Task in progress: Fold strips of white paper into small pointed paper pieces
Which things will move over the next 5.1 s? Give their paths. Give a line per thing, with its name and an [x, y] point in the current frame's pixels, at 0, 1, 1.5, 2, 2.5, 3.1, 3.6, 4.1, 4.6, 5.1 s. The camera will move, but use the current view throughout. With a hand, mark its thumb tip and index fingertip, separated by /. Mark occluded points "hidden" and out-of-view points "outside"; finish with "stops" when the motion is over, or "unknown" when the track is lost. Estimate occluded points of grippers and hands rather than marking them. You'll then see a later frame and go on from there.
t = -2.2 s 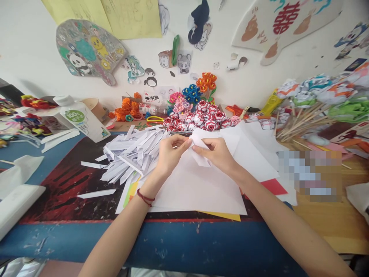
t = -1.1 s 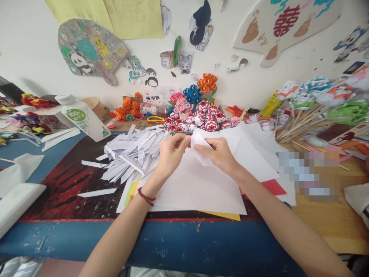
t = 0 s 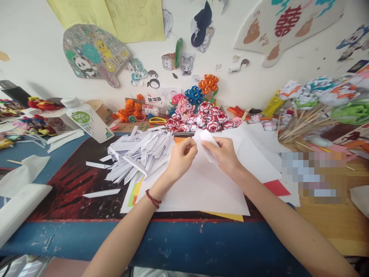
white folded paper piece: [206, 144] [202, 133] [197, 134] [198, 132] [203, 132] [201, 131] [199, 133] [205, 135] [198, 132] [198, 131]
left hand: [195, 149]/[195, 154] [198, 144]/[195, 149] [199, 149]/[199, 151] [202, 148]/[201, 152] [192, 149]/[200, 148] [191, 151]/[199, 149] [189, 149]/[195, 150] stops
right hand: [204, 141]/[215, 151] [202, 143]/[204, 148] [202, 143]/[203, 148] [202, 143]/[203, 149] [204, 143]/[209, 150] [205, 141]/[204, 149] [203, 143]/[202, 147] [199, 150]/[200, 152] [202, 147]/[200, 152] [201, 147]/[199, 151]

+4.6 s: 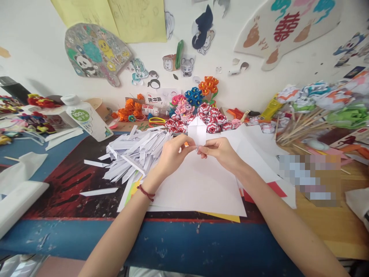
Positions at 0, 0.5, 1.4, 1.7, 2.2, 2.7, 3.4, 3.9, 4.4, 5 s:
white folded paper piece: [197, 132] [197, 132] [199, 133] [199, 132] [200, 131] [202, 129] [202, 130] [202, 133] [203, 136] [194, 153]
left hand: [195, 146]/[193, 148] [195, 145]/[193, 147] [196, 147]/[195, 148] [195, 144]/[194, 134] [195, 143]/[191, 139] [200, 145]/[195, 151] [200, 147]/[194, 152] [193, 142]/[192, 146] [193, 141]/[192, 147] [184, 152]/[184, 154]

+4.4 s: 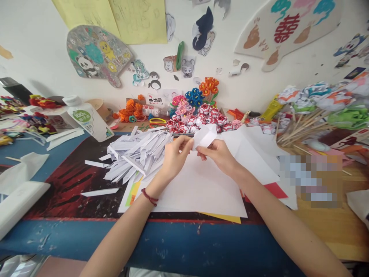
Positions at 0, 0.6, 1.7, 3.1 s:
white folded paper piece: [204, 137] [194, 154] stops
left hand: [193, 141]/[193, 148] [185, 153]/[185, 155] [188, 156]/[190, 158] [184, 160]/[185, 164]
right hand: [197, 148]/[197, 150] [199, 155]/[204, 156] [202, 154]/[201, 159] [209, 159]/[200, 159]

